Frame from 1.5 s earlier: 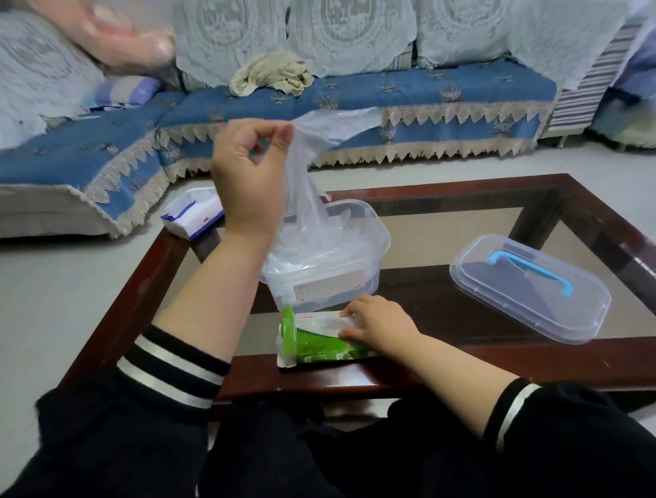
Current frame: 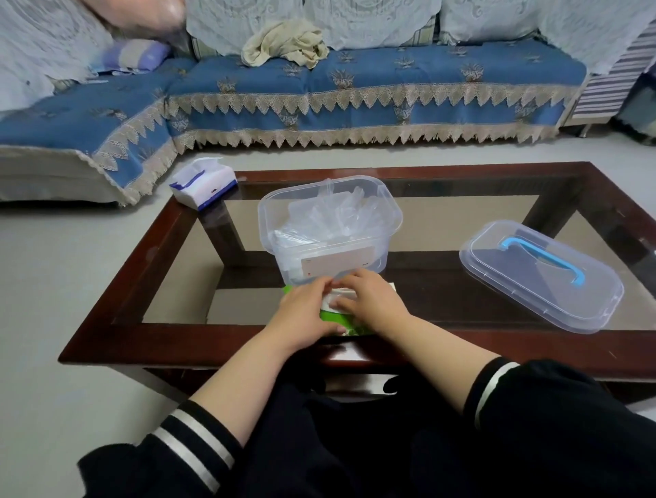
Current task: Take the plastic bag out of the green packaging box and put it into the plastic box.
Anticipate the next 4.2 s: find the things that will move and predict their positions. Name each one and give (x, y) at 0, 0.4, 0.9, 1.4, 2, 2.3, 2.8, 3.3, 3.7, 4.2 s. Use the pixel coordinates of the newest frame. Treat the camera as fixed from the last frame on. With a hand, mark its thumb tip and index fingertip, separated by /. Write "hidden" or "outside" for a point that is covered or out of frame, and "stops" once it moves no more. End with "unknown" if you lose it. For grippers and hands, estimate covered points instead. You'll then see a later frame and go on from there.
clear plastic glove: hidden (338, 298) (331, 227) (298, 191) (314, 223) (326, 218) stops
left hand: (345, 325)/(334, 277) (339, 312)/(337, 279) (340, 315)/(344, 287) (352, 303)/(354, 291) (355, 296)/(348, 294) (355, 297)/(349, 296) (354, 291)/(351, 295) (357, 293)/(352, 295) (346, 294)/(350, 298) (355, 278)/(354, 284)
right hand: (330, 302)/(330, 288) (339, 284)/(342, 290) (360, 172)/(355, 172) (308, 188)/(311, 183) (334, 233)/(324, 237) (333, 194)/(330, 197) (353, 333)/(352, 293) (352, 331)/(352, 295) (353, 330)/(354, 295) (353, 330)/(364, 300)

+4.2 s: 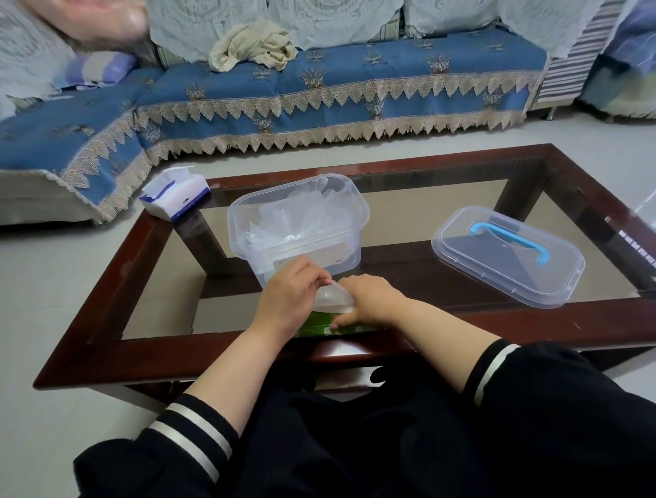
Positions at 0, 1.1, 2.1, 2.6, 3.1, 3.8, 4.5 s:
clear plastic glove: (332, 296) (298, 238) (316, 184) (315, 208) (312, 212) (303, 221) (286, 221)
left hand: (324, 275)/(326, 281) (271, 196)/(277, 226) (269, 187)/(273, 164) (295, 228)/(285, 230) (287, 240)/(276, 234) (286, 237)/(284, 214) (304, 280)/(302, 266)
right hand: (330, 325)/(340, 296) (327, 294)/(344, 245) (327, 151)/(319, 144) (387, 164)/(381, 155) (327, 261)/(323, 260) (319, 236)/(316, 214) (305, 279)/(317, 279)

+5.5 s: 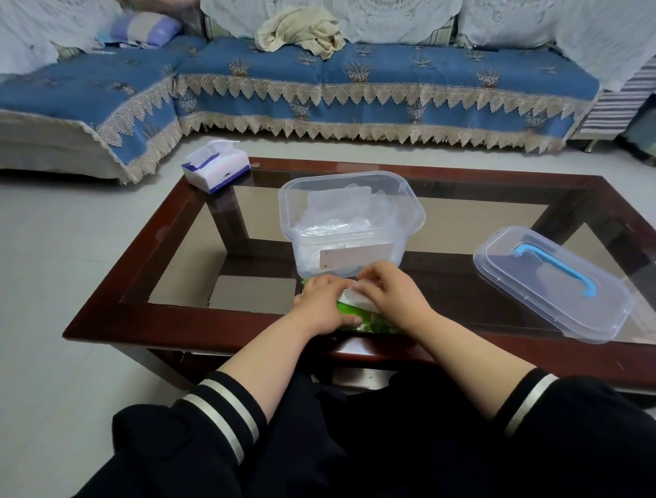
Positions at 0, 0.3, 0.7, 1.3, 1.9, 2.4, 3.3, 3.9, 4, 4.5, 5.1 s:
clear plastic glove: hidden (355, 296) (389, 237) (340, 186) (343, 211) (343, 211) (343, 211) (343, 211) (343, 211) hidden hidden
clear plastic glove: hidden hidden hidden hidden hidden hidden (383, 295) (383, 294) (383, 292) (407, 146) (365, 208)
left hand: (361, 316)/(356, 278) (361, 315)/(354, 277) (361, 318)/(355, 278) (362, 319)/(356, 276) (362, 319)/(355, 272) (366, 291)/(365, 286) (373, 278)/(371, 285) (367, 280)/(373, 285) (367, 275)/(373, 279) (380, 106)/(374, 105) (343, 228)/(346, 226)
right hand: (355, 285)/(360, 278) (352, 284)/(355, 286) (407, 201)/(400, 203) (320, 192)/(320, 186) (322, 216)/(318, 214) (370, 308)/(372, 282) (371, 315)/(381, 291) (372, 316)/(384, 293) (373, 316)/(386, 293) (370, 319)/(373, 284) (370, 317)/(373, 282)

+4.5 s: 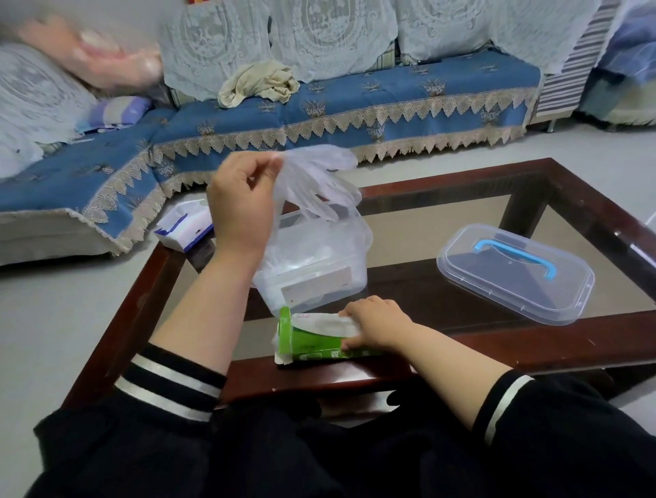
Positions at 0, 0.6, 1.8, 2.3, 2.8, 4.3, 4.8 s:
clear plastic glove: (311, 185) (319, 237) (304, 240) hidden hidden hidden hidden
clear plastic glove: hidden hidden (322, 318) (300, 236) (291, 237) (301, 232) (301, 232)
left hand: (279, 157)/(278, 155) (303, 259)/(307, 257) (332, 334)/(325, 306) (330, 339)/(321, 308) (333, 338)/(331, 303) (328, 308)/(329, 313) (328, 299)/(326, 306)
right hand: (338, 342)/(339, 307) (338, 341)/(339, 305) (320, 310)/(324, 312) (325, 207)/(323, 203) (286, 223)/(288, 220) (333, 351)/(332, 309) (331, 351)/(341, 313)

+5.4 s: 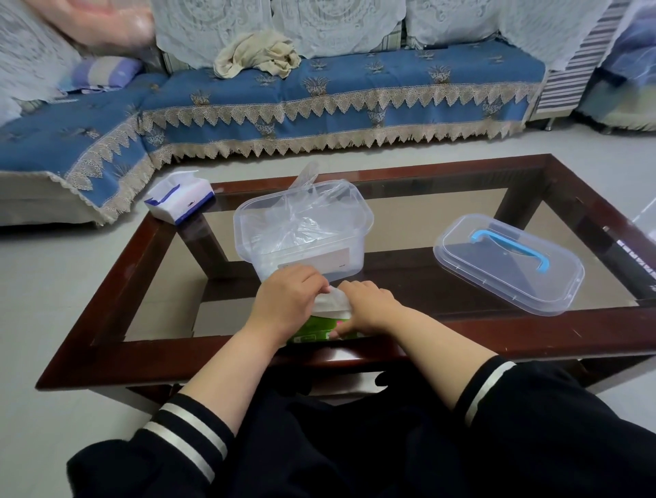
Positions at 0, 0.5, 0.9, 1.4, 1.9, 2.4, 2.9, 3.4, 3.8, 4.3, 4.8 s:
clear plastic glove: (331, 301) (310, 228) (313, 191) (305, 213) (322, 220) (311, 223) (311, 223) (311, 223) (311, 223) hidden hidden
clear plastic glove: hidden hidden hidden hidden hidden hidden (323, 305) (326, 275) (292, 153) (294, 226) (292, 224)
left hand: (319, 285)/(320, 292) (281, 160)/(285, 162) (278, 193)/(275, 196) (260, 233)/(267, 225) (315, 245)/(318, 221) (301, 205)/(307, 209) (333, 327)/(325, 290) (325, 325)/(318, 294) (328, 327)/(323, 289) (325, 298)/(324, 289) (329, 295)/(322, 294)
right hand: (328, 334)/(340, 298) (330, 337)/(339, 292) (329, 336)/(337, 292) (329, 335)/(336, 291) (330, 334)/(336, 291) (320, 323)/(331, 283) (319, 298)/(323, 296) (335, 243)/(332, 246) (285, 110)/(285, 106) (294, 240)/(290, 236) (292, 199)/(296, 211)

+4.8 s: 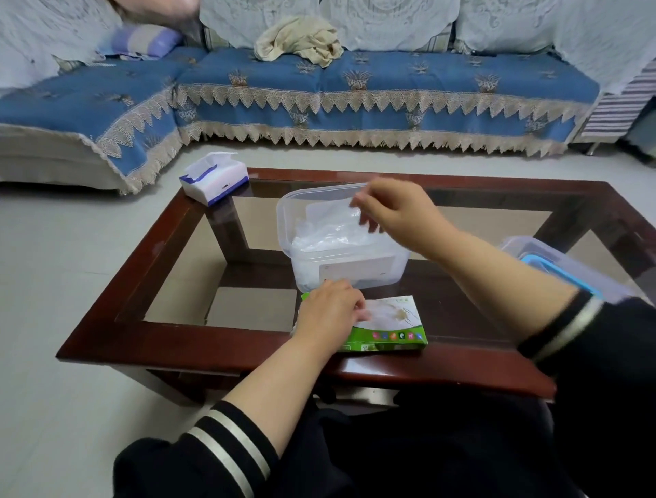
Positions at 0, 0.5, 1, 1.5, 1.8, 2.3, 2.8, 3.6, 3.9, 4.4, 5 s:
clear plastic glove: hidden (377, 312) (379, 282) (376, 193) (363, 221) (364, 222) (365, 215) (357, 220) stops
clear plastic glove: hidden hidden hidden hidden hidden hidden hidden hidden hidden (355, 310) (364, 286)
left hand: (372, 304)/(362, 302) (366, 299)/(366, 304) (354, 236)/(363, 239) (343, 170)/(338, 179) (331, 221)/(331, 227) (345, 217)/(330, 231) (337, 248)/(336, 233) (356, 209)/(357, 201) (366, 342)/(360, 295) (357, 334)/(354, 293) (364, 333)/(351, 305)
right hand: (355, 199)/(355, 212) (366, 341)/(366, 301) (367, 346)/(375, 307) (366, 342)/(369, 295) (366, 340)/(368, 295) (366, 342)/(368, 296) (365, 342)/(368, 297) (351, 314)/(352, 295) (350, 314)/(349, 305) (355, 299)/(356, 301) (390, 258)/(384, 261)

